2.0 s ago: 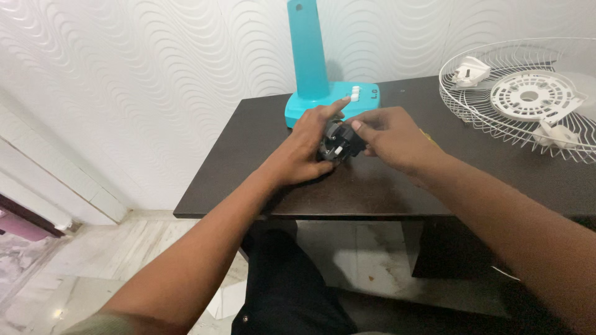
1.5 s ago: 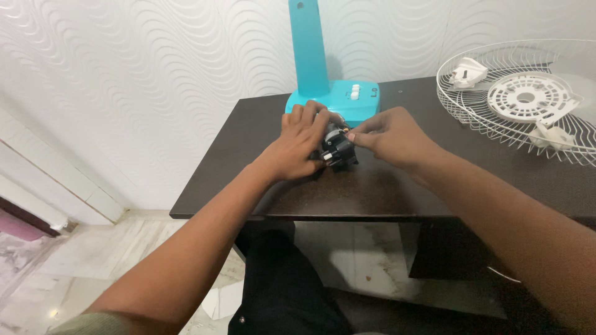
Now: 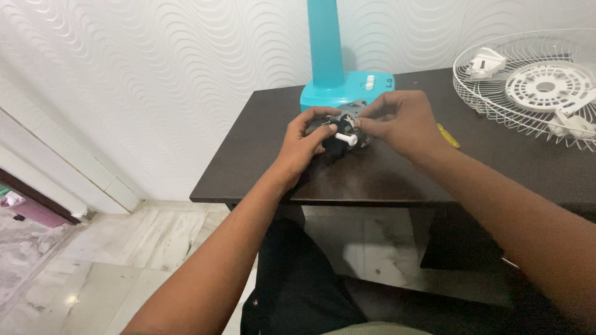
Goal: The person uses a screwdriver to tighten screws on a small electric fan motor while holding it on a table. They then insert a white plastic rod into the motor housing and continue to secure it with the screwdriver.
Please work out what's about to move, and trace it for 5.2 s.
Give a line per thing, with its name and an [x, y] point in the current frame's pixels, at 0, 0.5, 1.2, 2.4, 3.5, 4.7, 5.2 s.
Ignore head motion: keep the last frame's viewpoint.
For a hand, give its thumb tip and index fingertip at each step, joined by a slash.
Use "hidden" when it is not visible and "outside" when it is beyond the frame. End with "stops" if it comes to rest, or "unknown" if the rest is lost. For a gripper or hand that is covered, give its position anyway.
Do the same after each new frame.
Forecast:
grey fan motor with black gearbox and white knob: [346, 128] [345, 125] [352, 137] [356, 131] [340, 108] [345, 119] [350, 118]
small dark screw: [355, 119] hidden hidden hidden [349, 143] hidden hidden
left hand: [333, 128]/[337, 115] [334, 126]/[337, 112] [334, 124]/[345, 116] [337, 123]/[348, 114] [307, 113]/[317, 105] [312, 116]/[323, 113] [314, 114]/[326, 113]
right hand: [359, 122]/[361, 118] [360, 139]/[354, 130] [345, 161]/[346, 126] [352, 150]/[346, 125] [406, 131]/[401, 108] [390, 142]/[381, 145] [414, 91]/[408, 89]

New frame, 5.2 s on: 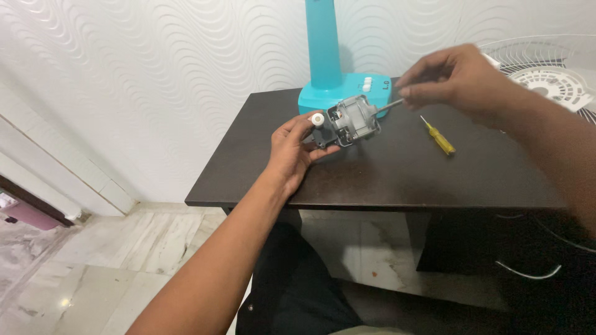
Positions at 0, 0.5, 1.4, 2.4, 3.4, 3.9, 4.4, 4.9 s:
grey fan motor with black gearbox and white knob: [348, 122] [381, 123] [372, 133] [372, 134] [378, 138] [373, 134] [358, 132] [360, 130]
yellow screwdriver: [439, 138] [439, 138] [439, 138] [439, 138] [439, 138] [439, 138] [412, 98] [390, 118]
left hand: [313, 118]/[325, 116] [349, 118]/[358, 115] [348, 119]/[352, 116] [352, 121]/[356, 118] [356, 123]/[360, 121] [349, 126]/[353, 124] [342, 128]/[344, 123] [350, 127]/[348, 121]

